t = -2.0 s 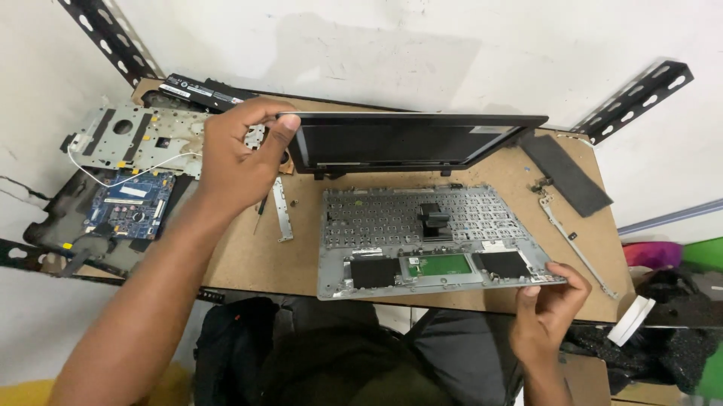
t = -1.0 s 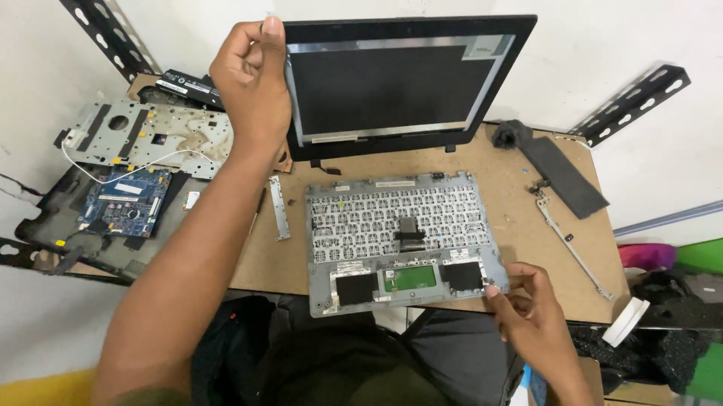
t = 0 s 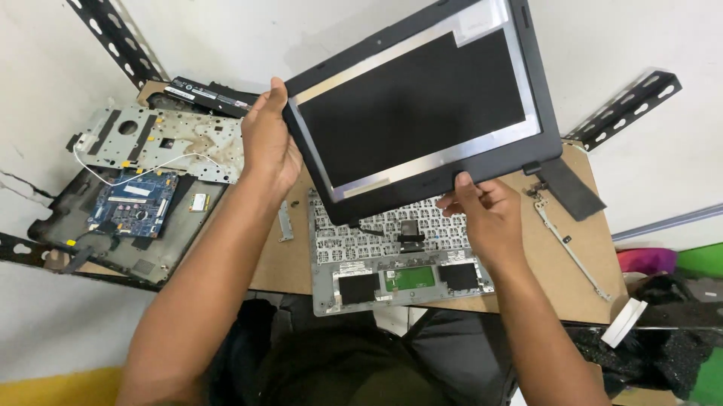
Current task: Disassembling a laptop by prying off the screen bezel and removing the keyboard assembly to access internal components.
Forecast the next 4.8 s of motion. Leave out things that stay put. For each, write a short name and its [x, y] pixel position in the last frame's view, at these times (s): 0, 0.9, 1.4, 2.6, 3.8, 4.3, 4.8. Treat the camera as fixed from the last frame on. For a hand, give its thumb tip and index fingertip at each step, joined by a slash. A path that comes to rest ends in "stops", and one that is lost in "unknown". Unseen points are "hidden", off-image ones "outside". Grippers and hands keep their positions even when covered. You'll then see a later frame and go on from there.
black laptop screen assembly: [416, 111] [411, 134] [424, 144] [422, 137] [421, 139] [435, 139] [404, 157]
left hand: [274, 79]/[287, 96] [351, 196]/[335, 149] [369, 200]/[351, 154] [347, 224]/[352, 204] [351, 251]/[354, 215] [375, 223]/[381, 220] [355, 196]/[368, 217]
right hand: [463, 175]/[445, 186] [471, 172]/[450, 185] [385, 207]/[384, 218] [393, 217]/[392, 230] [387, 207]/[381, 209] [376, 208]/[373, 210] [366, 199]/[359, 238]

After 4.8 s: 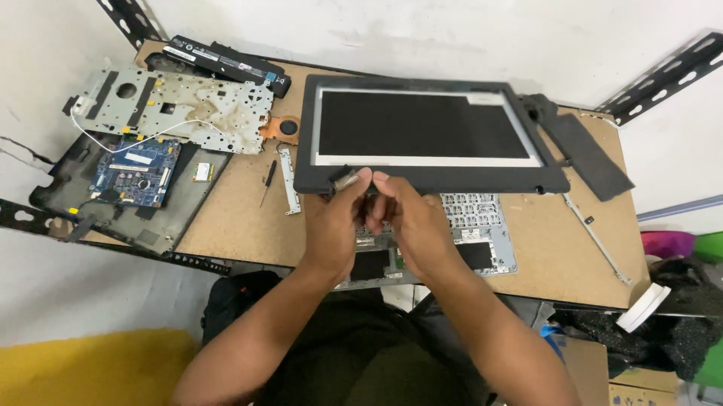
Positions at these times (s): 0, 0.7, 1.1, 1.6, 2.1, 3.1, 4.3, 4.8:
black laptop screen assembly: [423, 129] [416, 136] [418, 129] [427, 129] [410, 138] [414, 164] [406, 166] [409, 168]
left hand: [368, 171]/[381, 194] [369, 172]/[363, 214] [368, 172]/[370, 211] [369, 174]/[365, 217] [365, 166]/[363, 208] [354, 182]/[345, 166] [349, 185]/[347, 187] [354, 196]/[351, 191]
right hand: [378, 175]/[370, 216] [371, 176]/[373, 220] [377, 177]/[366, 207] [383, 179]/[366, 209] [392, 191]/[378, 175] [385, 171]/[382, 169] [376, 169]/[384, 198] [365, 199]/[381, 184]

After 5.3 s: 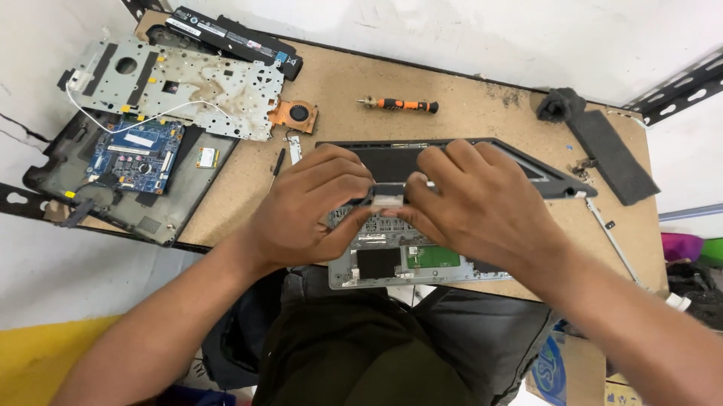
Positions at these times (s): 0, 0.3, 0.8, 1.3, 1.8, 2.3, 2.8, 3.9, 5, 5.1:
black laptop screen assembly: [435, 167] [435, 171] [435, 167] [439, 162] [450, 162] [450, 161] [445, 169] [432, 157] [448, 162] [447, 161]
left hand: [380, 207]/[370, 199] [384, 211]/[381, 199] [383, 195]/[383, 201] [378, 197]/[387, 195] [385, 192]/[393, 194] [388, 188]/[382, 205] [386, 225]/[378, 208] [364, 189]/[349, 176] [353, 194]/[314, 203] [349, 193]/[332, 220]
right hand: [389, 209]/[427, 192] [403, 211]/[443, 204] [401, 208]/[442, 194] [405, 204]/[421, 191] [404, 202]/[418, 193] [428, 186]/[428, 200] [414, 216]/[419, 214] [533, 200]/[496, 223] [509, 205]/[497, 232] [509, 205]/[496, 232]

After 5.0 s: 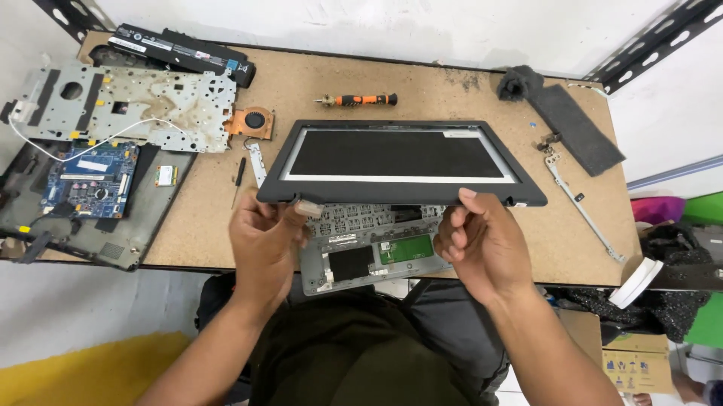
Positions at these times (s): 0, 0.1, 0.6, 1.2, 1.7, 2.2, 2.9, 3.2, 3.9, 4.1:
black laptop screen assembly: [398, 158] [398, 157] [393, 160] [387, 161] [384, 160] [397, 165] [393, 166] [391, 165] [382, 156] [380, 154]
left hand: [307, 200]/[270, 214] [304, 199]/[291, 228] [307, 184]/[328, 244] [312, 186]/[310, 256] [329, 185]/[325, 247] [355, 201]/[356, 257] [357, 201]/[357, 261] [355, 200]/[351, 260] [346, 179]/[346, 233] [347, 185]/[351, 237]
right hand: [464, 193]/[455, 222] [465, 193]/[453, 223] [453, 196]/[440, 224] [459, 189]/[448, 218] [459, 187]/[448, 215] [378, 205]/[372, 234] [366, 214]/[358, 230] [365, 216]/[360, 232] [354, 198]/[353, 205] [350, 183]/[350, 187]

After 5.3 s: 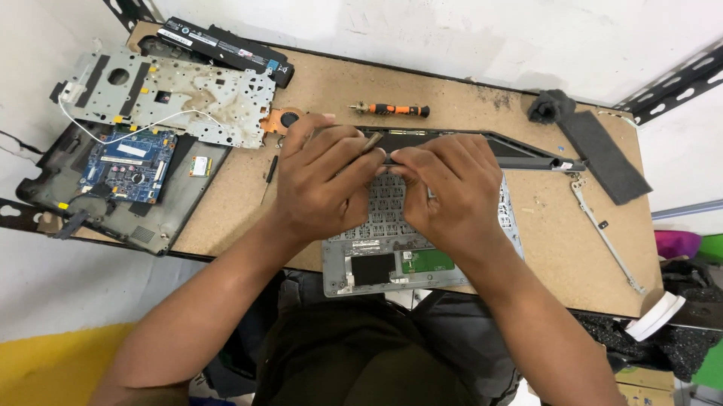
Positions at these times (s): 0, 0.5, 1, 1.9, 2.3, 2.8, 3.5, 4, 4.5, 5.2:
black laptop screen assembly: [435, 152] [424, 141] [422, 144] [422, 150] [428, 155] [420, 156] [422, 150] [421, 144] [419, 144] [402, 143]
gray keyboard and palmrest assembly: [418, 230] [418, 230] [418, 230] [418, 230] [418, 230] [418, 230] [431, 246] [455, 267] [477, 257] [511, 186]
left hand: [358, 161]/[379, 160] [375, 151]/[385, 157] [370, 155]/[373, 161] [370, 181]/[372, 188] [312, 150]/[309, 146] [348, 170]/[352, 144] [342, 156]/[350, 138] [339, 155]/[342, 133] [336, 156]/[341, 135] [337, 170]/[336, 137]
right hand: [404, 151]/[396, 161] [401, 148]/[392, 154] [391, 160]/[391, 153] [395, 175]/[400, 177] [406, 193]/[408, 196] [399, 262]/[412, 263] [415, 298]/[414, 294] [452, 317]/[455, 313] [510, 268]/[511, 273] [665, 171]/[639, 184]

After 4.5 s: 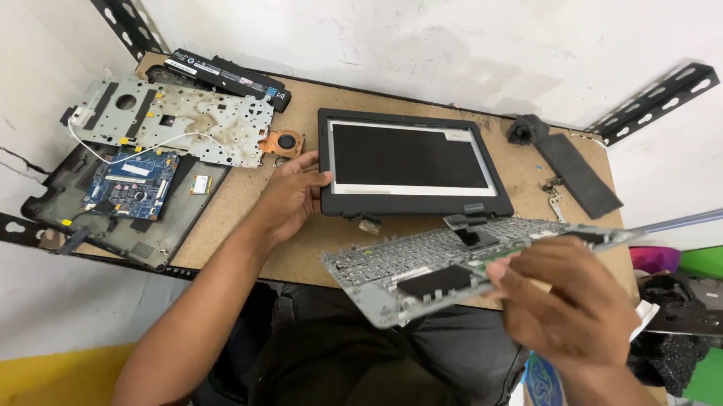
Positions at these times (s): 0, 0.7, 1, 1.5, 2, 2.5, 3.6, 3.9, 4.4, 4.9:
black laptop screen assembly: [409, 161] [394, 160] [402, 169] [400, 201] [401, 226] [401, 226] [380, 180] [378, 180] [381, 179] [374, 180]
gray keyboard and palmrest assembly: [463, 262] [490, 199] [488, 156] [437, 157] [416, 164] [416, 167] [475, 177] [477, 191] stops
left hand: [333, 174]/[337, 155] [333, 187]/[332, 157] [334, 193]/[307, 147] [336, 210]/[324, 162] [332, 214]/[324, 164] [330, 216]/[325, 167] [326, 210]/[320, 168] [326, 210]/[320, 170] [327, 211]/[320, 169] [329, 210]/[333, 169]
right hand: [493, 271]/[494, 275] [623, 183]/[603, 195] [597, 159]/[593, 171] [448, 184]/[454, 201] [411, 210]/[417, 226] [406, 217]/[408, 226] [510, 222]/[534, 224] [518, 239]/[561, 229] [513, 244]/[540, 212] [539, 226]/[537, 163]

